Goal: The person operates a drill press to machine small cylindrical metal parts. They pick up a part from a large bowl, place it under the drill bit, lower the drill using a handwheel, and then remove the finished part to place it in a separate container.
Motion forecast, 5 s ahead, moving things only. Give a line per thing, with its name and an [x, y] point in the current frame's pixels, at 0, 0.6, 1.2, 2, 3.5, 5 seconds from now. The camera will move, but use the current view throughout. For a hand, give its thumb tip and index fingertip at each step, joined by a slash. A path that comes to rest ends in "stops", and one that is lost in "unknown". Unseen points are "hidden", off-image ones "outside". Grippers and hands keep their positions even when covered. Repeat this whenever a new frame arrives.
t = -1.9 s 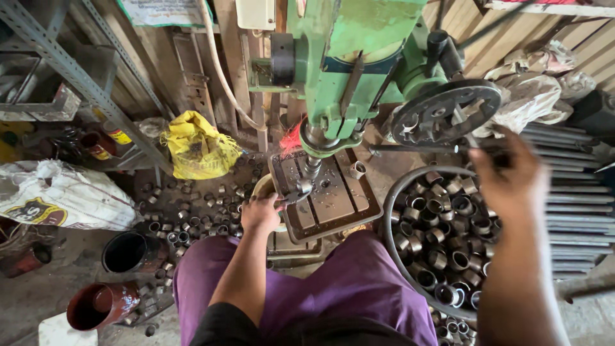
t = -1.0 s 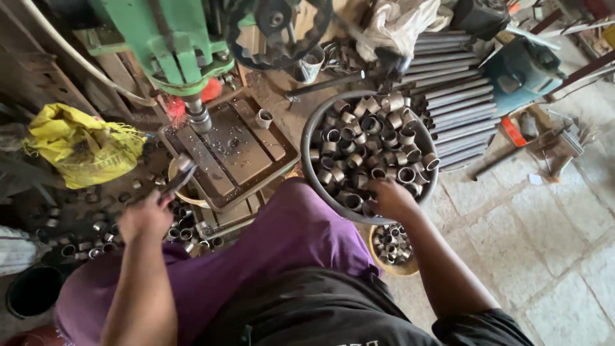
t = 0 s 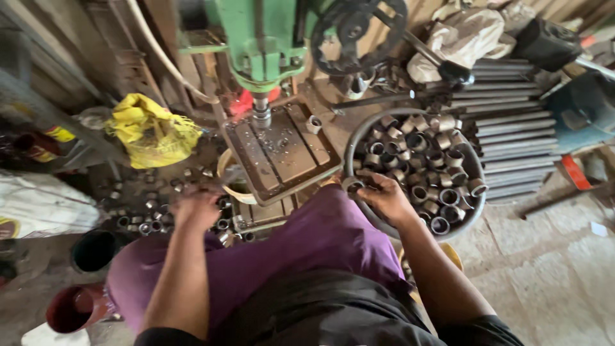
metal gripping pliers: [221, 183] [291, 192] [287, 190] [249, 169] stops
short steel sleeve: [354, 186] [308, 169] [300, 167] [263, 153] stops
black drill press handwheel with feed levers: [357, 32] [357, 32] [357, 32] [377, 55] [379, 58] [384, 53]
left hand: [210, 207]/[217, 194] [272, 215]/[283, 208] [270, 205]/[274, 200] [245, 175]/[237, 170] stops
right hand: [360, 193]/[357, 176] [308, 182]/[313, 162] [303, 182]/[307, 160] [424, 79]/[428, 76] [385, 99]/[392, 91] [375, 95]/[378, 86]

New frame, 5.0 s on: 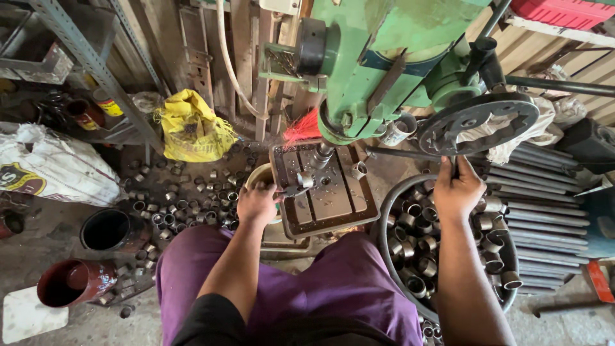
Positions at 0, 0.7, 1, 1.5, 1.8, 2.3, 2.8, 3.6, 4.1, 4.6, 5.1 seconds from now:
metal gripping pliers: [288, 191] [288, 192] [288, 193] [286, 193] [286, 194] [289, 191] [290, 191] [237, 191] [231, 193] [296, 212] [326, 222]
short steel sleeve: [305, 180] [305, 182] [304, 182] [302, 182] [302, 184] [304, 181] [305, 179] [254, 177] hidden hidden hidden
short steel sleeve: hidden hidden hidden hidden hidden hidden hidden hidden [450, 261] [420, 237] [359, 219]
black drill press handwheel with feed levers: [477, 124] [478, 131] [473, 133] [470, 131] [462, 129] [461, 124] [487, 115] stops
left hand: [282, 197]/[274, 191] [280, 199]/[274, 193] [279, 199]/[274, 192] [278, 201]/[272, 192] [277, 201]/[271, 193] [278, 198]/[272, 193] [280, 198]/[274, 191] [223, 209]/[224, 198] [222, 206]/[209, 194] [284, 228]/[293, 212] [301, 231]/[316, 223]
right hand: [446, 157]/[451, 149] [495, 107]/[470, 98] [504, 56]/[477, 35] [460, 161]/[467, 152] [453, 163]/[469, 170] [439, 155]/[447, 152] [535, 161]/outside [470, 266]/[473, 255] [447, 267]/[449, 256] [438, 236]/[429, 229] [360, 213]/[359, 193]

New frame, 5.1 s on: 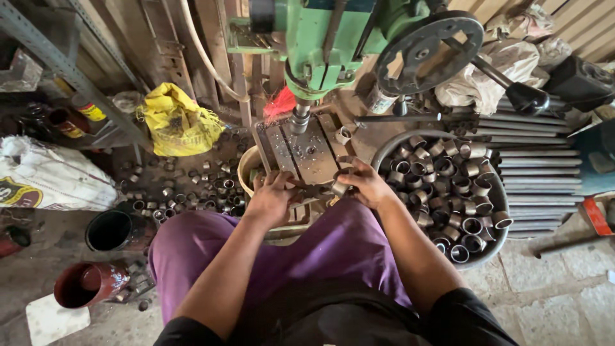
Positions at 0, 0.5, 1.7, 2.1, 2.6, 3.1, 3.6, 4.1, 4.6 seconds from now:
metal gripping pliers: [309, 192] [306, 193] [274, 168] stops
short steel sleeve: [341, 185] [325, 176] [288, 156] stops
black drill press handwheel with feed levers: [428, 54] [428, 54] [424, 67] [425, 68] [421, 65] [416, 67] [419, 67] [420, 66] [416, 69]
left hand: [287, 204]/[300, 194] [283, 198]/[287, 189] [269, 176]/[262, 169] stops
right hand: [341, 179]/[339, 160] [326, 176]/[331, 145] [430, 117]/[432, 96] [447, 117]/[447, 107] [451, 111]/[451, 98] [423, 112]/[430, 100] [428, 112]/[435, 96] [437, 108]/[444, 97] [420, 113]/[429, 99]

